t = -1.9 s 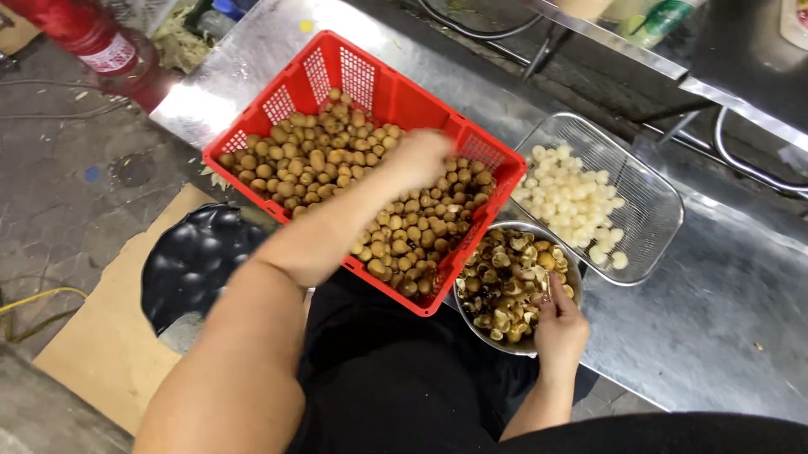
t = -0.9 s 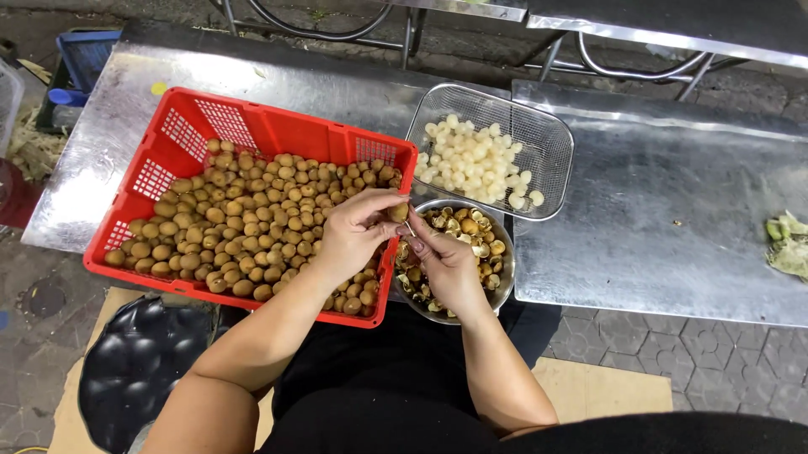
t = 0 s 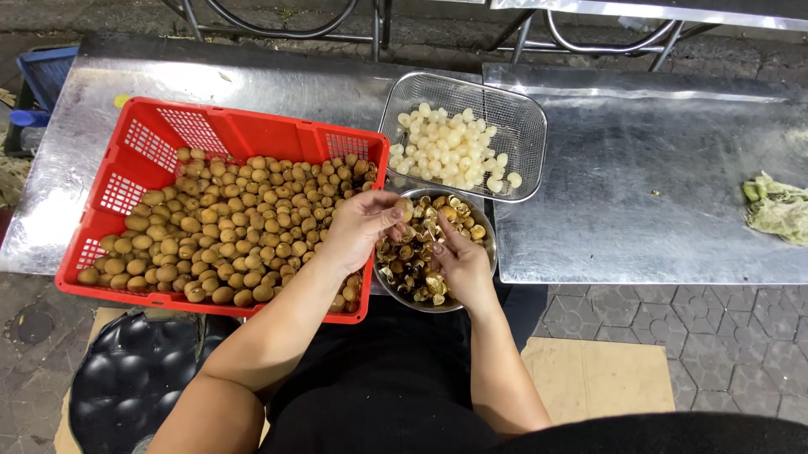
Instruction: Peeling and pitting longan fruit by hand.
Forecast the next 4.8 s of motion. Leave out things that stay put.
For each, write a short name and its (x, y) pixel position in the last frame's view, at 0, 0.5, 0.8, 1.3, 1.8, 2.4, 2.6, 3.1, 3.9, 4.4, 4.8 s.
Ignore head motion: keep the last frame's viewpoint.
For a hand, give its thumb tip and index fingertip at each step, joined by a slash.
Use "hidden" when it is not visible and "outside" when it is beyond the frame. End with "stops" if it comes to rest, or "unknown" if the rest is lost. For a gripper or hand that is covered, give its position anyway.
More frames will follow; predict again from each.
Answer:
thin metal pitting tool: (441, 231) (439, 230) (421, 235) (440, 237) (428, 236) (432, 248) (433, 245) (436, 239) (441, 229) (473, 236) (456, 233)
longan fruit: (403, 208) (413, 234) (407, 229) (410, 230) (418, 221) (417, 233) (422, 226) (426, 227) (420, 229) (423, 178) hidden
left hand: (398, 209)/(403, 197) (409, 238)/(417, 226) (404, 224)/(408, 222) (406, 241)/(417, 228) (413, 224)/(421, 210) (412, 233)/(417, 219) (413, 226)/(420, 219) (415, 230)/(421, 222) (417, 227)/(423, 201) (418, 180)/(421, 162) (229, 180)/(231, 181)
right hand: (432, 246)/(437, 219) (435, 237)/(435, 216) (422, 253)/(419, 221) (436, 242)/(435, 222) (427, 242)/(423, 226) (426, 243)/(427, 230) (419, 240)/(428, 237) (421, 248)/(427, 245) (436, 238)/(436, 215) (465, 234)/(472, 210) (448, 243)/(453, 211)

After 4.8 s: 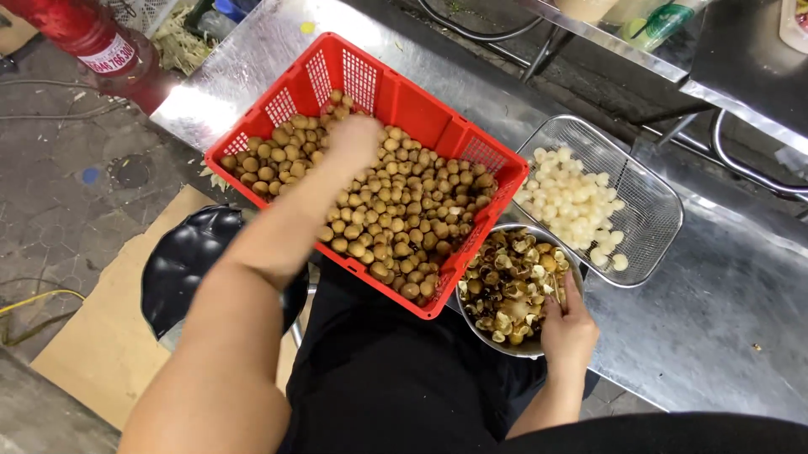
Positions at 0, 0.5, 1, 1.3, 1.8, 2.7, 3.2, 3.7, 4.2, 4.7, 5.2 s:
thin metal pitting tool: (562, 294) (489, 254) (523, 273) (527, 273) (554, 290) (561, 294) (556, 293) (574, 300) (547, 295) (552, 297) (556, 316)
longan fruit: hidden (444, 175) (519, 250) (529, 257) (535, 263) (553, 275) (533, 273) (538, 287) (548, 273) (556, 275) (542, 280)
left hand: (373, 138)/(373, 139) (437, 181)/(441, 160) (517, 263)/(534, 240) (535, 268)/(547, 248) (533, 266)/(545, 238) (550, 288)/(565, 268) (532, 266)/(538, 268) (532, 291)/(545, 284) (538, 276)/(552, 266) (546, 285)/(561, 269) (545, 276)/(540, 273)
right hand: (548, 299)/(569, 272) (487, 267)/(493, 239) (517, 286)/(527, 258) (526, 286)/(531, 263) (559, 301)/(568, 279) (554, 301)/(565, 279) (544, 308)/(564, 280) (567, 301)/(583, 280) (545, 306)/(548, 281) (550, 304)/(556, 281) (546, 305)/(549, 301)

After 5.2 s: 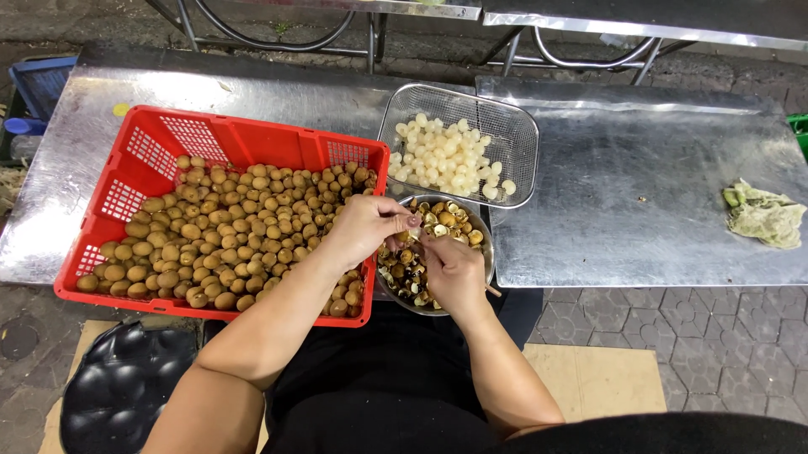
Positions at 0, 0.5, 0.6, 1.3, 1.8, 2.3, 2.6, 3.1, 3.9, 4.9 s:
thin metal pitting tool: (436, 250) (435, 247) (435, 246) (440, 239) (429, 226) (425, 225) (430, 221) (442, 227) (410, 235) (379, 233)
longan fruit: (414, 227) (411, 232) (411, 234) (428, 223) (412, 209) (412, 217) (413, 223) (404, 173) hidden hidden
left hand: (416, 222)/(415, 222) (405, 232)/(409, 224) (408, 235)/(408, 228) (414, 227)/(417, 216) (405, 219)/(409, 192) (409, 224)/(407, 208) (409, 226)/(413, 215) (399, 177)/(401, 165) (290, 264)/(297, 256) (341, 223)/(346, 198)
right hand: (424, 246)/(423, 241) (430, 245)/(426, 240) (433, 251)/(424, 246) (423, 238)/(426, 235) (430, 240)/(431, 211) (427, 236)/(428, 206) (433, 231)/(431, 203) (444, 232)/(445, 209) (399, 241)/(408, 216) (379, 246)/(375, 218)

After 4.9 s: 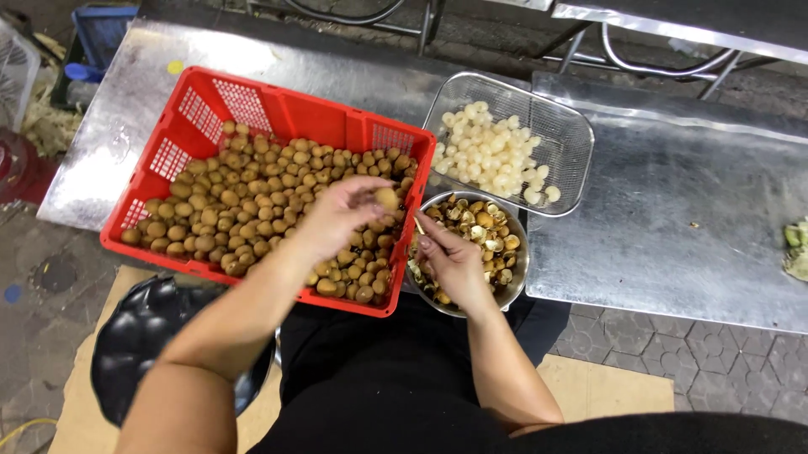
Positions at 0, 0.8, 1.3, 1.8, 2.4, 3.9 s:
thin metal pitting tool: (420, 230) (455, 235) (484, 239) (463, 235) (472, 237) (480, 243)
longan fruit: (386, 198) (442, 219) (442, 215) (453, 222) (450, 214) (468, 226)
left hand: (382, 214)/(390, 189) (444, 225)/(441, 204) (443, 226)/(445, 200) (459, 231)/(460, 214) (446, 220)/(451, 200) (470, 234)/(473, 223)
right hand: (419, 242)/(417, 214) (457, 244)/(456, 219) (478, 244)/(484, 217) (464, 244)/(467, 219) (473, 250)/(481, 219) (470, 241)/(473, 236)

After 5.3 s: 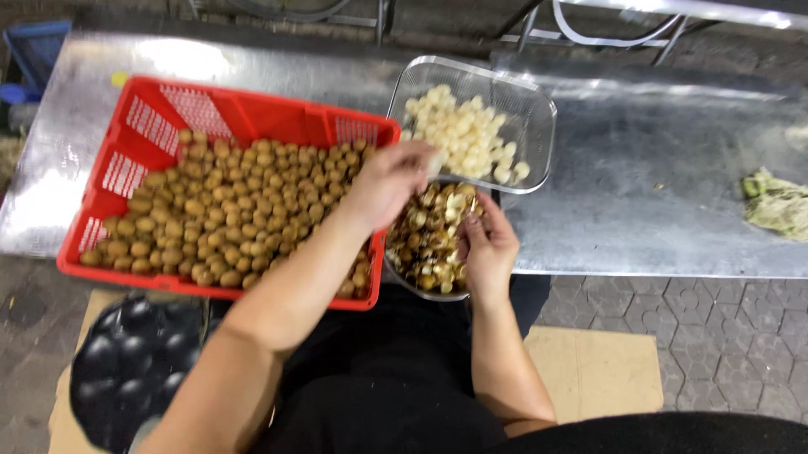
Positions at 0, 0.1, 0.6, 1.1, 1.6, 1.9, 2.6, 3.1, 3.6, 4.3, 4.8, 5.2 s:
thin metal pitting tool: (481, 218) (474, 222) (441, 225) (411, 225) (429, 220) (425, 226) (437, 223) (448, 227) (439, 227) (434, 223) (431, 226) (438, 231)
longan fruit: (433, 164) (434, 128) hidden hidden hidden hidden hidden hidden hidden hidden hidden hidden
longan fruit: hidden hidden (352, 206) (400, 204) (412, 209) (412, 208) (421, 209) (418, 208) (424, 223) (423, 210) (424, 208) (423, 218)
left hand: (424, 170)/(433, 146) (434, 145)/(439, 104) (354, 218)/(361, 205) (402, 218)/(408, 190) (414, 213)/(416, 190) (412, 219)/(412, 195) (421, 219)/(423, 198) (412, 207)/(426, 205) (416, 222)/(421, 218) (414, 212)/(420, 196) (408, 204)/(422, 194) (417, 209)/(424, 204)
right hand: (471, 219)/(478, 196) (465, 218)/(471, 197) (435, 227)/(443, 198) (412, 237)/(409, 209) (431, 229)/(430, 205) (427, 241)/(432, 206) (434, 238)/(434, 206) (450, 238)/(452, 208) (436, 238)/(436, 211) (436, 233)/(432, 213) (433, 240)/(430, 212) (433, 232)/(436, 220)

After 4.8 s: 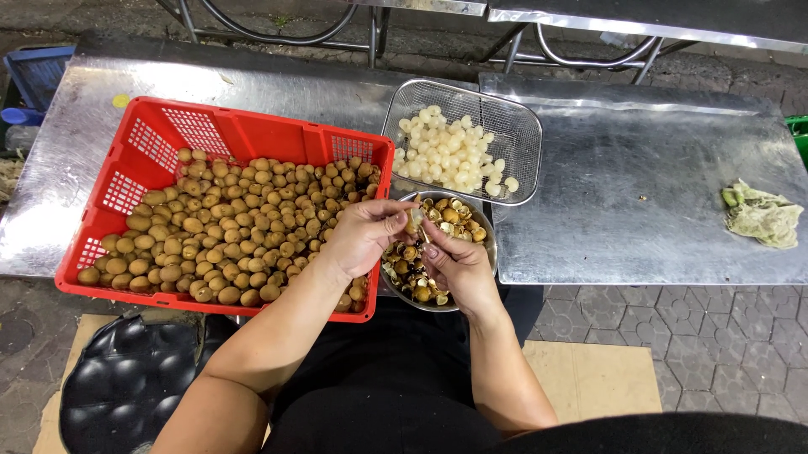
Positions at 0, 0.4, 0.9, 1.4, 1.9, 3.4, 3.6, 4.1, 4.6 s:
thin metal pitting tool: (423, 236) (430, 240) (438, 243) (442, 238) (428, 230) (451, 238) (426, 238) (405, 235) (410, 238)
left hand: (401, 214)/(414, 205) (409, 220)/(416, 215) (412, 229)/(415, 219) (411, 218)/(417, 211) (406, 219)/(412, 197) (334, 222)/(335, 228) (319, 240)/(330, 224) (390, 230)/(392, 209) (403, 230)/(404, 211)
right hand: (425, 250)/(421, 223) (425, 241)/(428, 230) (440, 242)/(430, 226) (422, 233)/(438, 234) (425, 245)/(424, 214) (444, 248)/(449, 217) (422, 249)/(424, 220) (406, 248)/(403, 219) (410, 249)/(407, 223)

